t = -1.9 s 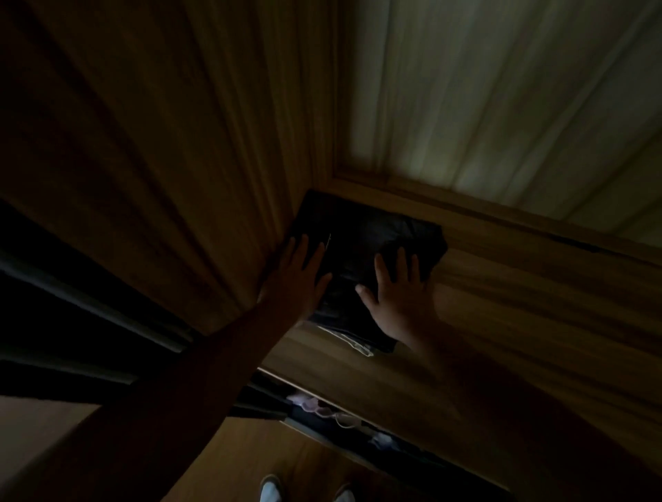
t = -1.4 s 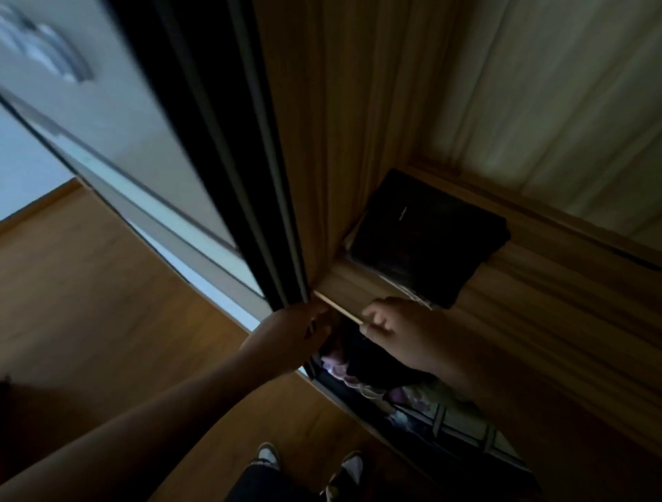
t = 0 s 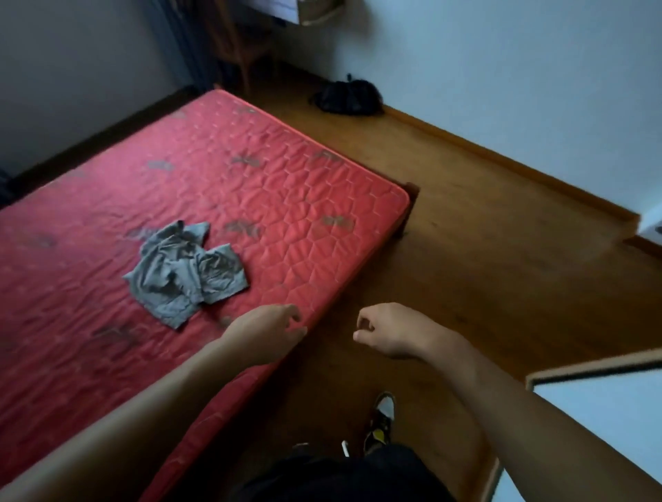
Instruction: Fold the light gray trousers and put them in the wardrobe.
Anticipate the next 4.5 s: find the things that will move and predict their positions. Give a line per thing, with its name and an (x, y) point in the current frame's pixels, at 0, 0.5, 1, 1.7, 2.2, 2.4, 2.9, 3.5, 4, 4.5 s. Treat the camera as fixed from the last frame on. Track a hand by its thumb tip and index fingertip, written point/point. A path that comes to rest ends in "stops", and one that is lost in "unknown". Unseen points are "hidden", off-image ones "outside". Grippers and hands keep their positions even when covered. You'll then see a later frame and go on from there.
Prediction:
light gray trousers: (184, 273) (184, 273) (184, 273) (184, 273) (184, 273) (184, 273) (179, 267) (133, 212) (76, 137) (8, 73)
left hand: (307, 326)/(301, 319) (278, 317)/(269, 318) (215, 280)/(212, 285) (187, 278)/(185, 283) (194, 325)/(198, 322) (181, 333)/(184, 329) (167, 312)/(165, 310) (6, 229)/(18, 213) outside outside
right hand: (352, 331)/(358, 326) (305, 302)/(311, 297) (236, 267)/(245, 265) (201, 264)/(211, 263) (240, 291)/(233, 297) (240, 288)/(232, 289) (230, 265)/(225, 265) (166, 151)/(139, 140) outside outside

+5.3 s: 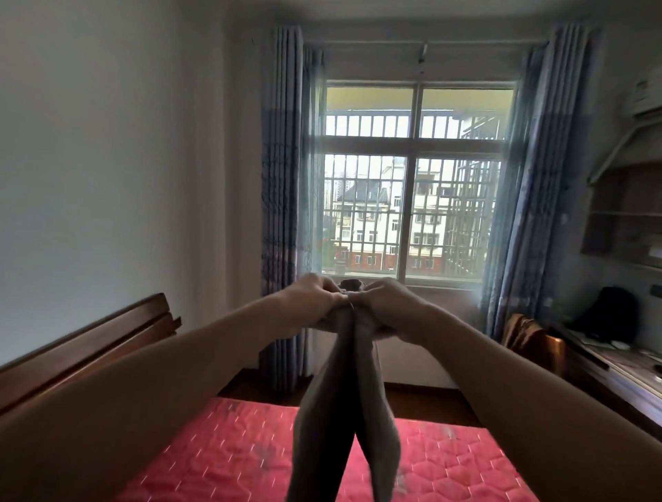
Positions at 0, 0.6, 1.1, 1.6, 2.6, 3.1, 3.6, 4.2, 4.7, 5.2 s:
light gray trousers: (346, 414) (354, 438) (311, 451) (317, 444) (305, 449) (302, 438) (354, 458) (317, 429) (296, 440) (287, 446)
left hand: (345, 298)/(343, 303) (333, 341)/(343, 330) (298, 322)/(322, 324) (266, 324)/(281, 318) (275, 303)/(281, 307) (316, 330)/(320, 291) (360, 325)/(354, 311) (301, 300)/(301, 289) (306, 311)/(305, 300) (316, 313)/(310, 301)
right hand: (346, 301)/(357, 310) (364, 310)/(363, 320) (376, 362)/(392, 378) (361, 336)/(338, 346) (368, 349)/(391, 342) (318, 311)/(338, 272) (425, 434)/(422, 468) (402, 409)/(384, 410) (348, 434)/(346, 400) (323, 372)/(320, 360)

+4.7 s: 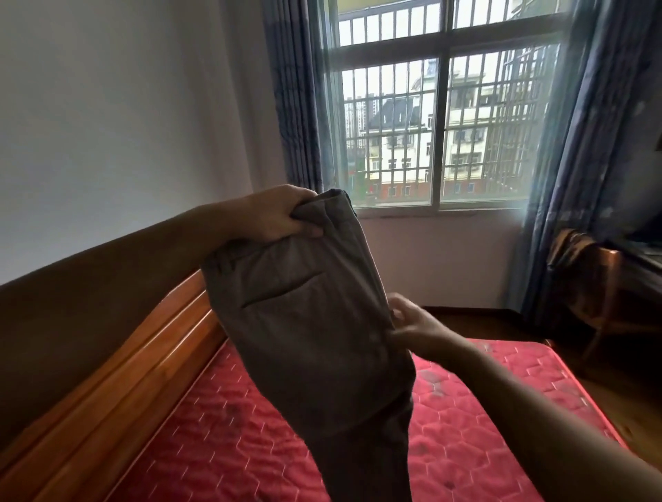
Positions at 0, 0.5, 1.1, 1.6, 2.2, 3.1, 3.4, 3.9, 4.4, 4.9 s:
light gray trousers: (331, 352) (324, 355) (335, 357) (368, 367) (389, 429) outside outside outside outside outside
left hand: (322, 232)/(321, 221) (332, 232)/(325, 221) (337, 232)/(334, 217) (291, 298)/(302, 272) (329, 300)/(331, 285) (462, 446)/(435, 391) (409, 437)/(409, 415) (399, 460)/(412, 460) (394, 427)/(404, 433) outside
right hand: (376, 343)/(372, 315) (346, 290)/(342, 278) (377, 314)/(370, 289) (388, 267)/(374, 246) (447, 308)/(435, 297) (648, 399)/(611, 395) (531, 426)/(505, 421) (479, 474)/(466, 456) (465, 442)/(457, 444) outside

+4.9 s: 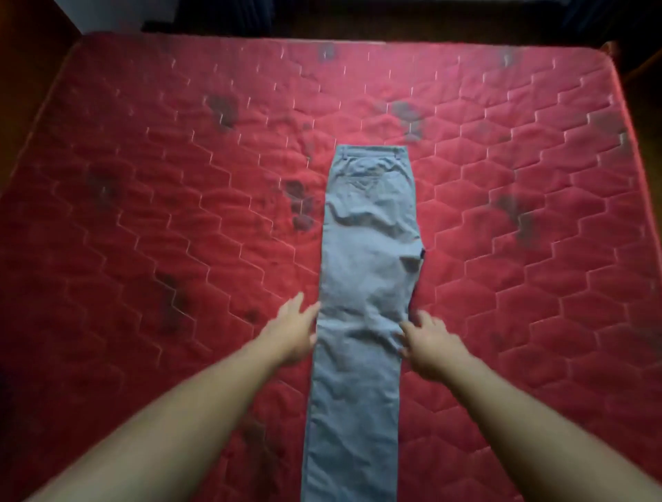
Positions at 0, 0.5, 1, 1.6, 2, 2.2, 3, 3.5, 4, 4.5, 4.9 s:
light gray trousers: (362, 316) (362, 316) (362, 316) (362, 316) (362, 316) (362, 316) (356, 387) (358, 357) (365, 315) stops
left hand: (317, 333)/(317, 298) (358, 291)/(357, 265) (359, 264)/(358, 243) (348, 326)/(348, 300) (324, 458)/(328, 421) (317, 453)/(312, 411) outside outside (341, 484)/(341, 448) outside/(334, 488) (342, 439)/(341, 406)
right hand: (395, 346)/(401, 325) (364, 286)/(373, 260) (371, 258)/(379, 239) (354, 329)/(366, 303) (347, 450)/(356, 413) (367, 444)/(385, 411) outside outside (350, 478)/(360, 442) outside/(353, 487) (361, 442)/(366, 408)

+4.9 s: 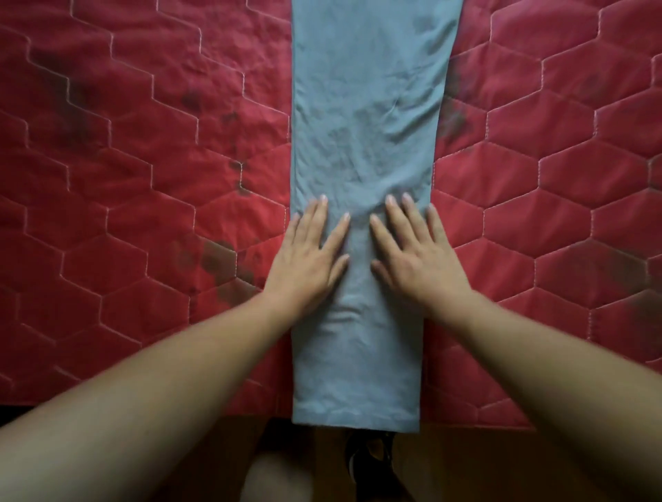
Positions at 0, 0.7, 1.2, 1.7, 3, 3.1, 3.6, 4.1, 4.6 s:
light gray trousers: (368, 119) (368, 119) (368, 119) (368, 119) (368, 119) (368, 119) (368, 137) (371, 53) (372, 37)
left hand: (347, 255)/(343, 214) (349, 81)/(347, 36) outside outside (330, 312)/(332, 267) (324, 325)/(324, 277) (304, 374)/(322, 359) (291, 211)/(305, 215) (313, 143)/(302, 139)
right hand: (374, 258)/(380, 214) (352, 71)/(364, 27) outside outside (361, 310)/(368, 264) (365, 323)/(375, 274) (400, 385)/(379, 369) (449, 119)/(407, 211) (404, 134)/(414, 138)

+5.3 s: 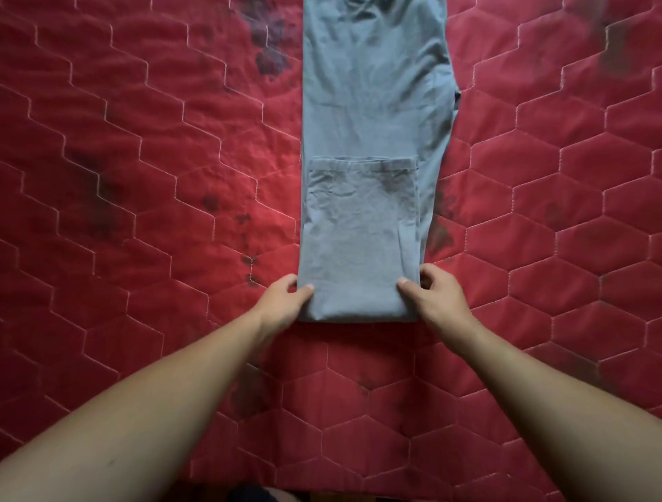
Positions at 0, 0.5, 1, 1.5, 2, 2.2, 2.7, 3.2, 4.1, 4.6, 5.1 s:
light gray trousers: (372, 155) (375, 182) (373, 187) (372, 145) (374, 127) (373, 124) (374, 145) (373, 190) (376, 198) stops
left hand: (312, 287)/(312, 290) (311, 335)/(317, 328) (318, 210)/(313, 185) (304, 97)/(314, 65) (323, 246)/(314, 212) (317, 262)/(307, 225) (309, 276)/(311, 270) (309, 334)/(309, 325) (350, 309)/(347, 273) (355, 190)/(348, 156) (361, 116)/(352, 77)
right hand: (398, 281)/(401, 280) (396, 313)/(396, 319) (392, 207)/(398, 179) (417, 91)/(411, 62) (396, 238)/(417, 223) (401, 260)/(417, 266) (399, 287)/(402, 276) (404, 346)/(414, 339) (370, 303)/(380, 264) (365, 174)/(378, 132) (367, 109)/(386, 63)

